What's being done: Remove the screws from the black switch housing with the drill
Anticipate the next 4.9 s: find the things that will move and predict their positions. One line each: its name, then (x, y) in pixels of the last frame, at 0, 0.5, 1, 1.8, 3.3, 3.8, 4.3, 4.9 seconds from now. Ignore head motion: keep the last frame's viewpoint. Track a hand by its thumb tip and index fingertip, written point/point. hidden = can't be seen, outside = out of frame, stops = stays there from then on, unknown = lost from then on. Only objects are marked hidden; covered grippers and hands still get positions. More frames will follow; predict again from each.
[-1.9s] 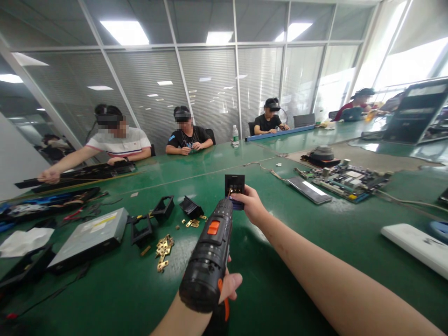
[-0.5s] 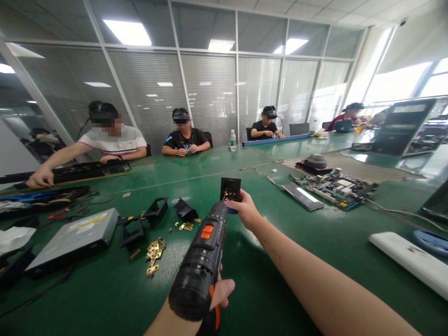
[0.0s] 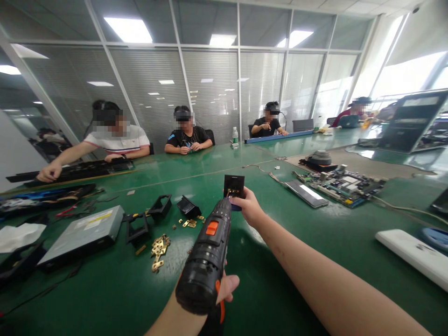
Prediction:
left hand: (234, 279)/(227, 268) (235, 280)/(228, 271) (235, 278)/(224, 265) (236, 276)/(226, 266) (237, 281)/(227, 282) (236, 281)/(221, 270) (234, 279)/(225, 269) (236, 276)/(227, 264)

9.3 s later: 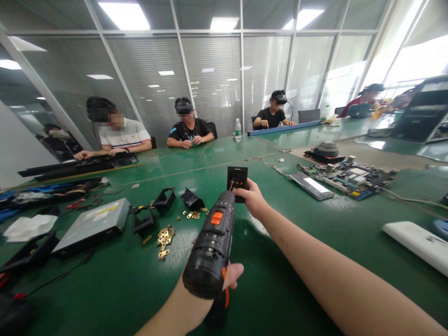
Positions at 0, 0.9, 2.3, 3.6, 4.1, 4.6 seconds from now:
left hand: (237, 267)/(231, 256) (238, 263)/(231, 250) (239, 266)/(229, 266) (240, 269)/(233, 257) (241, 272)/(232, 271) (239, 268)/(232, 272)
right hand: (232, 192)/(233, 183) (233, 191)/(232, 183) (232, 192)/(232, 183) (235, 182)/(232, 182) (236, 183)/(233, 182) (237, 186)/(235, 185)

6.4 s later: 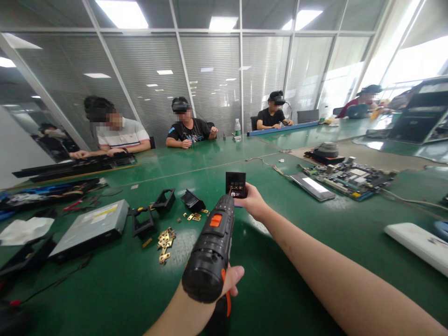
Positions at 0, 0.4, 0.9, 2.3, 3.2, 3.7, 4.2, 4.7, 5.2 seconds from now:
left hand: (238, 268)/(231, 276) (240, 268)/(231, 286) (239, 270)/(230, 283) (241, 270)/(231, 262) (243, 268)/(229, 259) (241, 269)/(229, 258) (241, 268)/(228, 252) (242, 267)/(235, 270) (241, 266)/(231, 288)

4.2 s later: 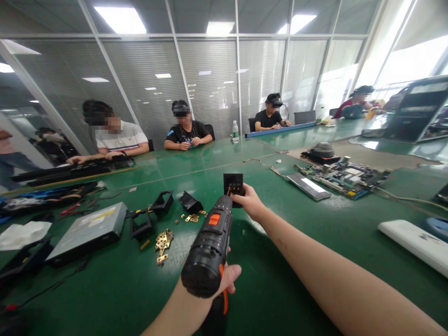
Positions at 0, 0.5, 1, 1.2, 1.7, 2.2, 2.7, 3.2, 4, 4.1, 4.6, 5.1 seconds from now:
left hand: (236, 267)/(224, 252) (237, 266)/(231, 269) (236, 266)/(227, 288) (235, 266)/(227, 288) (235, 265)/(228, 287) (237, 268)/(227, 290) (237, 267)/(227, 287) (235, 266)/(229, 282) (237, 266)/(229, 285) (236, 266)/(228, 285) (237, 266)/(229, 284) (236, 265)/(228, 281)

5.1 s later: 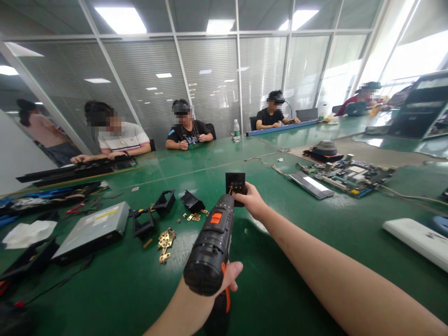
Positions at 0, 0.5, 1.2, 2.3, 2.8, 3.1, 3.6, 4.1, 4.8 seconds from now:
left hand: (238, 264)/(230, 279) (238, 263)/(229, 254) stops

